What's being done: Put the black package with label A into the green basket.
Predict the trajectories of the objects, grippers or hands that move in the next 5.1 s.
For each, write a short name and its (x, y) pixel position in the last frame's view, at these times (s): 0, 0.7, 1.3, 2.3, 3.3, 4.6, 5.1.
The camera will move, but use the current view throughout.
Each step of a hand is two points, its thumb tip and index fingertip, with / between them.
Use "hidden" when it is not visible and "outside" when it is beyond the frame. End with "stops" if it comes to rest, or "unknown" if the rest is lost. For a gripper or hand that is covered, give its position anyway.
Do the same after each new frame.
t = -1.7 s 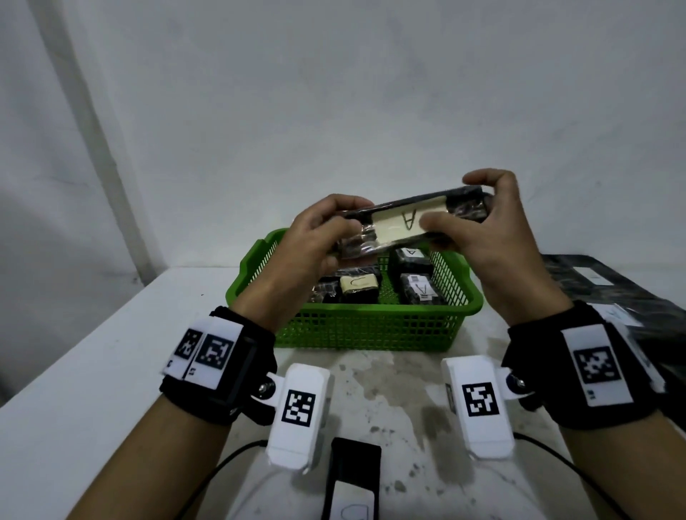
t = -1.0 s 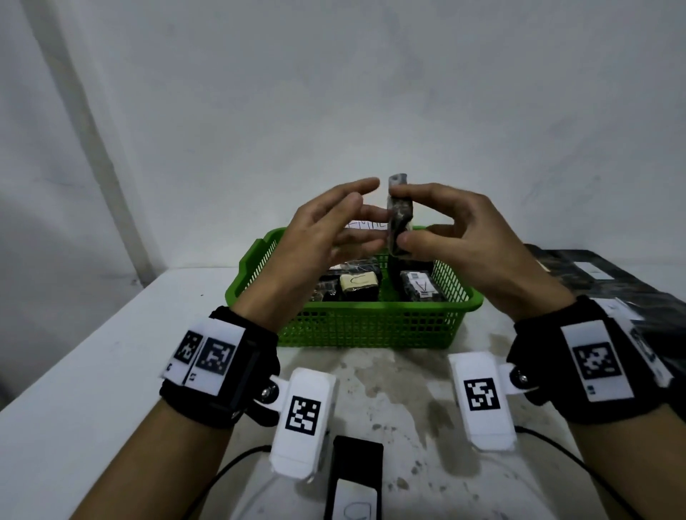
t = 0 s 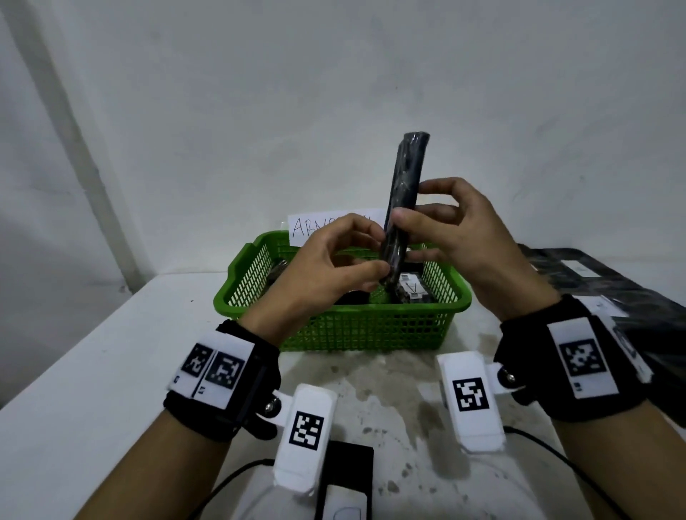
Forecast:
black package with cream label A: (403, 204) (396, 207) (376, 222) (378, 224) (401, 235) (360, 219) (314, 266)
left hand: (385, 266)/(382, 245) (371, 268)/(362, 237) (358, 226)/(372, 230) (362, 250)/(355, 228) (389, 269)/(384, 213) (355, 231)/(356, 208) (252, 247)/(258, 235)
right hand: (394, 213)/(412, 188) (426, 170)/(391, 182) (350, 267)/(375, 199) (395, 198)/(380, 202) (391, 223)/(406, 189) (364, 259)/(371, 222) (324, 289)/(312, 267)

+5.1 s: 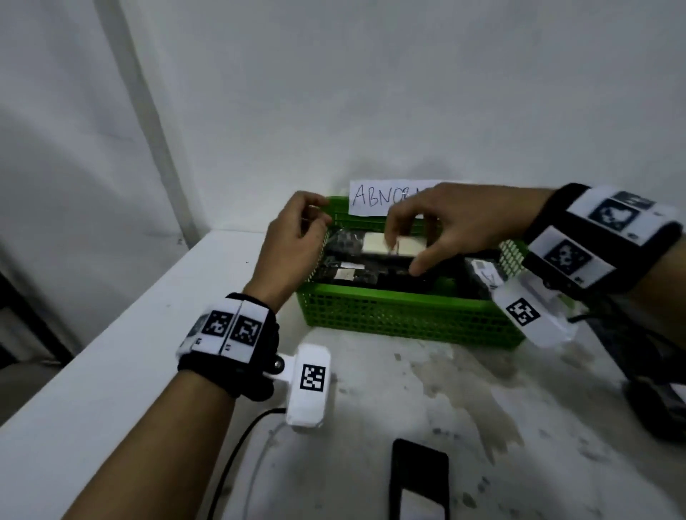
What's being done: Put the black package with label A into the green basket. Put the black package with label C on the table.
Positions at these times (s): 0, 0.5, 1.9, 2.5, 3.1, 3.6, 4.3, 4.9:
black package with cream label A: (390, 247) (375, 283) hidden hidden hidden hidden hidden hidden
black package with white label B: (420, 488) (420, 488) (530, 214) (543, 185) (546, 199) (522, 193) (532, 206) (526, 204)
left hand: (322, 217)/(329, 205) (326, 228)/(338, 221) (504, 214)/(490, 206) (530, 189)/(501, 182) (528, 190)/(519, 183) (503, 191)/(495, 154) (512, 191)/(509, 193) (501, 206)/(496, 166)
right hand: (402, 275)/(389, 248) (367, 296)/(351, 304) (592, 246)/(613, 188) (574, 190)/(605, 171) (574, 190)/(604, 187) (556, 201)/(591, 157) (572, 203)/(593, 203) (550, 203)/(587, 163)

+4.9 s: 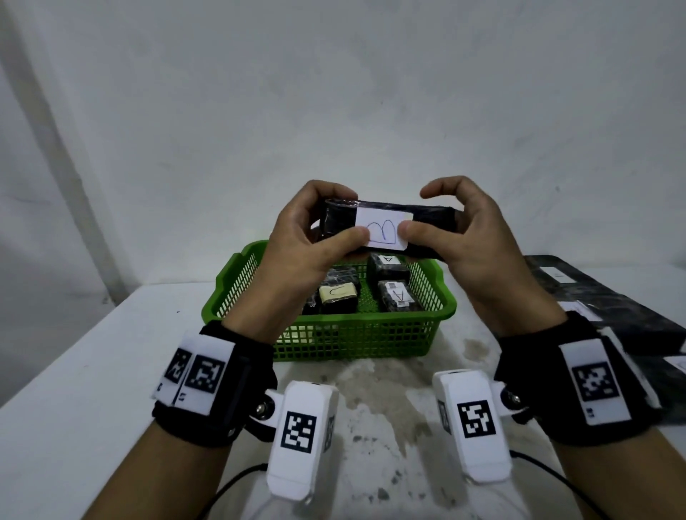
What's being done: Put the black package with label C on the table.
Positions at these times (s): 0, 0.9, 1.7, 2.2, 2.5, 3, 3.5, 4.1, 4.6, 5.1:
black package with white label B: (387, 227) (400, 224) (391, 216) (371, 238) (377, 250) (367, 240) (408, 245) (498, 274) (623, 432) (606, 425)
left hand: (365, 230)/(355, 201) (372, 200)/(400, 225) (385, 266)/(381, 223) (356, 269)/(361, 217) (358, 257)/(367, 212) (355, 231)/(338, 197) (382, 240)/(369, 225) (461, 296)/(428, 277) (577, 433)/(576, 418) (559, 432)/(551, 403)
right hand: (400, 225)/(418, 194) (399, 242)/(408, 184) (394, 238)/(393, 190) (378, 232)/(381, 217) (381, 238)/(378, 243) (371, 281)/(384, 229) (408, 289)/(411, 231) (516, 299)/(502, 260) (644, 459)/(611, 408) (622, 445)/(597, 387)

